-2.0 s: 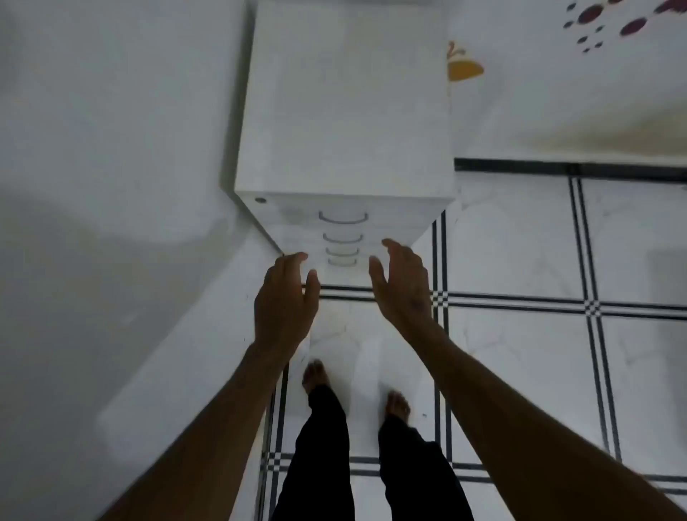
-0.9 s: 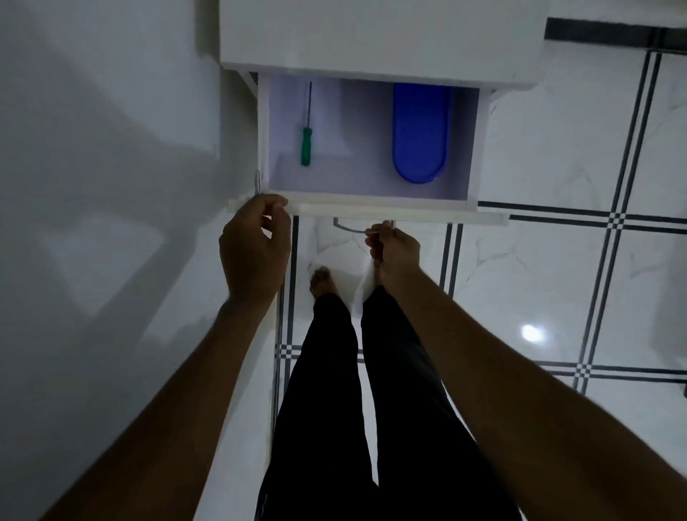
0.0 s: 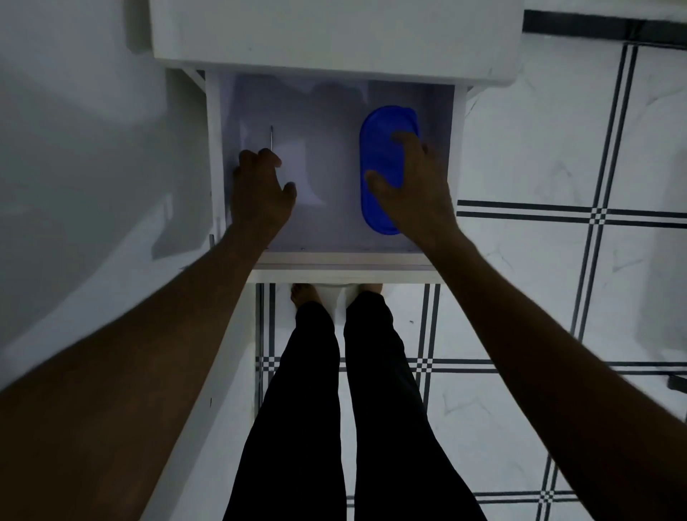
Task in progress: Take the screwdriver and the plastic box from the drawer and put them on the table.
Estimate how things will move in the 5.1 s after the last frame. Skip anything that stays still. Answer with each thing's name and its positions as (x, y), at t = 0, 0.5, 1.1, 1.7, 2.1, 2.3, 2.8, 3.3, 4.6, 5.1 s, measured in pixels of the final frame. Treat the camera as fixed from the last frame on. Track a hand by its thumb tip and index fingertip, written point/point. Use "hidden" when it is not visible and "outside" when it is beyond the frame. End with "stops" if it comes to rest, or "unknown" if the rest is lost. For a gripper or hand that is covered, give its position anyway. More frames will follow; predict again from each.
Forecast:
white drawer: (338, 199) (338, 199) (338, 199) (335, 185) (334, 136) (334, 112) (331, 89) (377, 82) hidden hidden
green-handled screwdriver: (272, 145) (275, 162) (240, 315) (253, 301) (264, 252) (275, 217) (261, 184) (441, 182) outside outside
plastic box with blue lid: (389, 169) (385, 145) (364, 449) (329, 370) (330, 266) (332, 220) (338, 169) outside outside outside
left hand: (292, 184)/(276, 164) (278, 175)/(272, 146) (257, 308)/(246, 285) (265, 299)/(254, 278) (273, 253)/(265, 235) (284, 218)/(275, 198) (270, 188)/(262, 169) (448, 197)/(443, 149) outside outside
right hand: (367, 175)/(393, 140) (350, 181)/(410, 121) (342, 395)/(385, 289) (313, 361)/(372, 255) (318, 275)/(373, 177) (318, 240)/(371, 135) (321, 210)/(366, 94) (523, 260)/(666, 170) outside outside

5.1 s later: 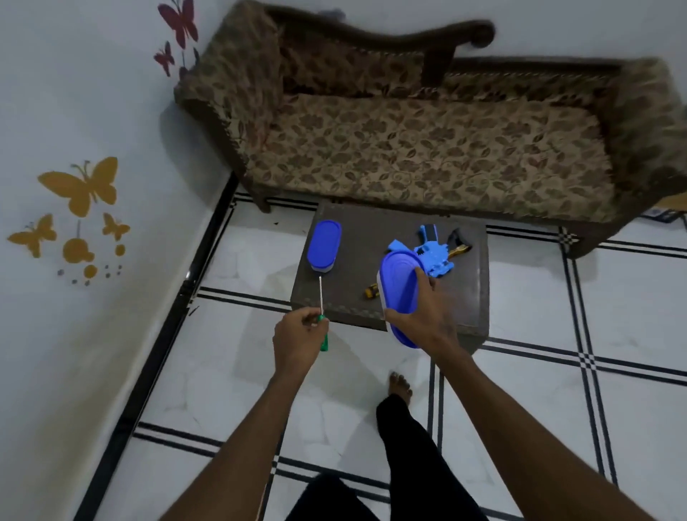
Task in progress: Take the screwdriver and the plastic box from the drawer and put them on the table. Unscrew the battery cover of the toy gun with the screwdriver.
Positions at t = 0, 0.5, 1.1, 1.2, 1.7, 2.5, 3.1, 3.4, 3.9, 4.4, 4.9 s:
green-handled screwdriver: (322, 317) (339, 278) (340, 276) stops
plastic box with blue lid: (403, 298) (379, 245) (369, 245) stops
left hand: (328, 319)/(322, 312) (342, 276)/(340, 276) (345, 276)/(340, 273) (346, 276)/(340, 272) (362, 253)/(359, 253) (422, 232)/(409, 230) (469, 176)/(456, 196) (474, 191)/(463, 207) (455, 224)/(447, 231) (450, 215)/(445, 226) (456, 220)/(451, 230)
right hand: (383, 311)/(418, 267) (369, 252)/(388, 228) (358, 252)/(374, 229) (359, 249)/(373, 228) (422, 224)/(418, 215) (453, 189)/(433, 168) (444, 152)/(415, 151) (435, 156)/(405, 159) (404, 194)/(379, 204) (392, 208)/(375, 226) (403, 219)/(388, 237)

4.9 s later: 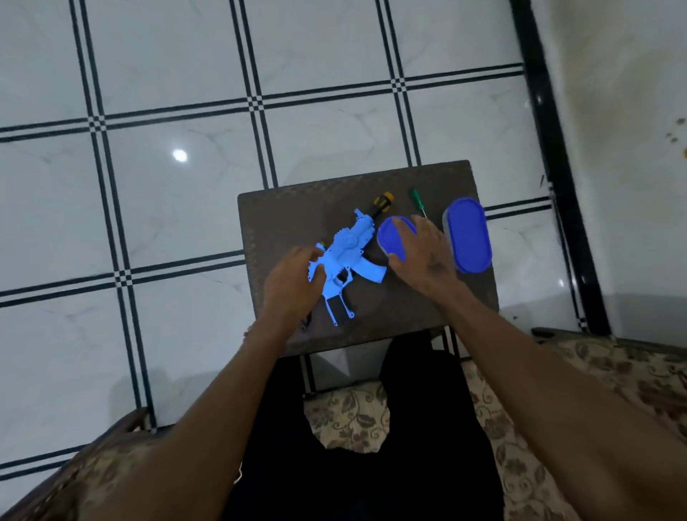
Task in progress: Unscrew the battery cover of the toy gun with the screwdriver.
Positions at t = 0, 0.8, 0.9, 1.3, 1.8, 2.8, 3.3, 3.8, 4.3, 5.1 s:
green-handled screwdriver: (421, 208) (421, 208) (421, 208) (421, 208) (421, 208) (421, 208) (421, 208) (412, 223) (402, 240) (372, 291)
plastic box with blue lid: (400, 241) (402, 243) (403, 243) (422, 281) (427, 278) (441, 288) (465, 282) stops
plastic box with blue lid: (468, 234) (468, 234) (468, 234) (468, 234) (462, 236) (454, 212) stops
blue toy gun: (343, 252) (349, 255) (348, 256) (346, 272) (350, 272) (345, 266) (343, 264) (341, 261) (335, 272) (340, 275)
left hand: (317, 266)/(319, 253) (349, 256)/(343, 234) (349, 261)/(342, 238) (347, 294)/(342, 271) (351, 289)/(338, 261) (341, 277)/(319, 254) (341, 280)/(312, 254) (340, 253)/(318, 233) (325, 295)/(303, 264) (340, 294)/(319, 268)
right hand: (392, 252)/(402, 215) (385, 247)/(395, 216) (385, 250)/(397, 220) (406, 286)/(425, 264) (446, 256)/(465, 233) (422, 291)/(444, 260) (433, 259)/(455, 239) (409, 214)/(410, 204) (398, 249)/(401, 248) (369, 296)/(376, 283)

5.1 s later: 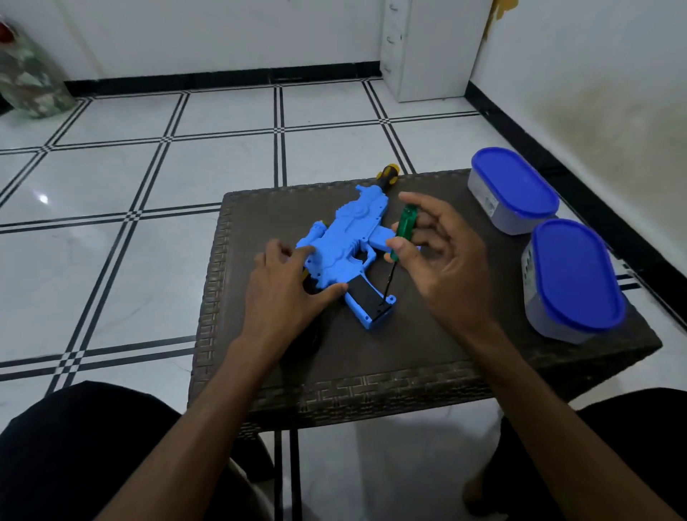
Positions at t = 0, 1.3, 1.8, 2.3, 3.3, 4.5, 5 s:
green-handled screwdriver: (399, 245) (390, 260) (393, 257) (391, 257) (387, 267) (381, 260) (382, 257)
left hand: (345, 285)/(312, 248) (371, 293)/(329, 234) stops
right hand: (393, 240)/(403, 198) (377, 261)/(378, 247) (365, 260)/(368, 244) (370, 263)/(369, 239) (375, 258)/(370, 235) (368, 268)/(363, 246) (365, 265)/(361, 240)

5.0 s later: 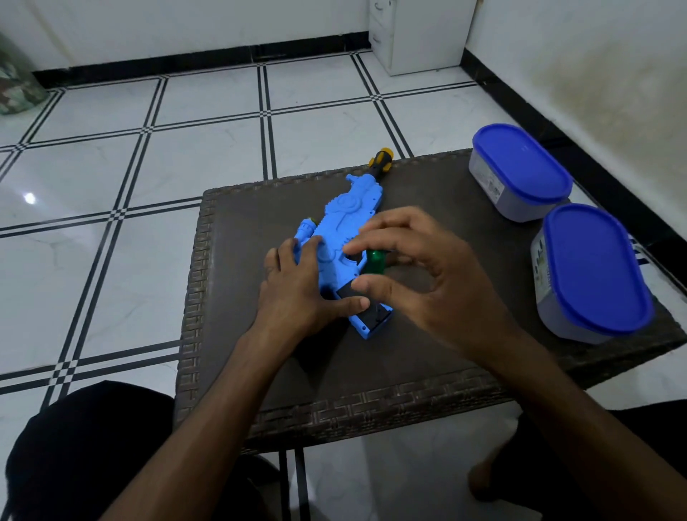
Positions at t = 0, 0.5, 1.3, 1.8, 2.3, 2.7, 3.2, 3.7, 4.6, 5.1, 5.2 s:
green-handled screwdriver: (376, 270) (380, 267) (386, 276) (382, 278) (379, 278) (384, 272) (386, 276) (398, 266) (389, 275) (436, 235) (450, 231)
tiny metal screw: hidden hidden hidden hidden hidden hidden hidden hidden hidden (409, 276) (422, 266)
right hand: (357, 280)/(351, 249) (363, 275)/(353, 250) (386, 265)/(370, 234) (381, 270)/(362, 242) (364, 285)/(358, 256) (372, 279)/(359, 244) (382, 266)/(374, 225) (399, 251)/(393, 213) (388, 264)/(381, 222) (441, 220)/(446, 178) (456, 217)/(462, 181)

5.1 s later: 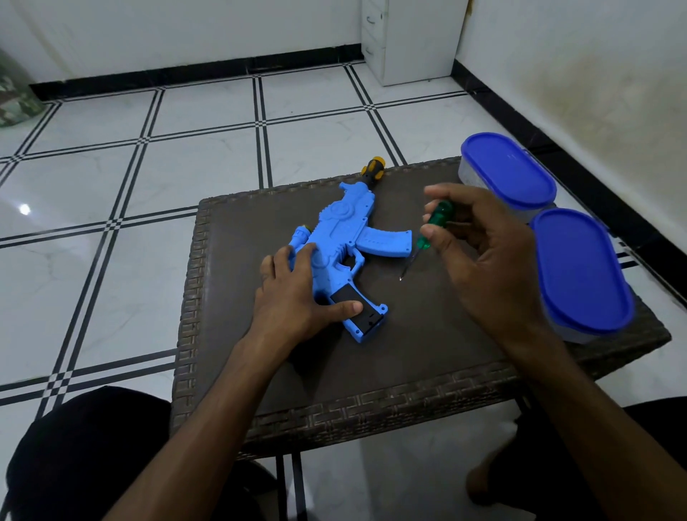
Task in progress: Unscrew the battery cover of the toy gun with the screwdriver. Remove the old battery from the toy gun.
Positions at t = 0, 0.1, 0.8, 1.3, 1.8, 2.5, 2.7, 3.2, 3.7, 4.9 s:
green-handled screwdriver: (425, 240) (439, 235) (465, 253) (436, 277) (440, 272) (440, 272) (440, 272) (440, 272) (440, 274) (381, 281)
blue toy gun: (334, 241) (334, 239) (335, 243) (334, 242) (311, 256) (302, 261) (303, 260) (302, 253) (307, 247) (313, 247)
black battery cover: (359, 310) (359, 310) (359, 310) (359, 310) (338, 324) (338, 335) (345, 338) (370, 286) (381, 296) (381, 296)
tiny metal screw: (400, 279) (413, 270) (449, 263) (473, 258) stops
left hand: (359, 304)/(314, 240) (359, 303)/(313, 240) (359, 304)/(314, 242) (329, 294)/(317, 243) (303, 310)/(297, 256) (297, 319)/(288, 264) (298, 315)/(291, 262) (325, 305)/(302, 257) (326, 311)/(310, 251) (340, 307)/(314, 249)
right hand: (428, 225)/(431, 185) (442, 222)/(448, 188) (454, 258)/(450, 242) (446, 321)/(421, 312) (346, 300)/(365, 309) (334, 323)/(347, 314) (346, 331)/(354, 313) (391, 303)/(370, 287) (413, 288)/(426, 276) (374, 263)/(376, 264)

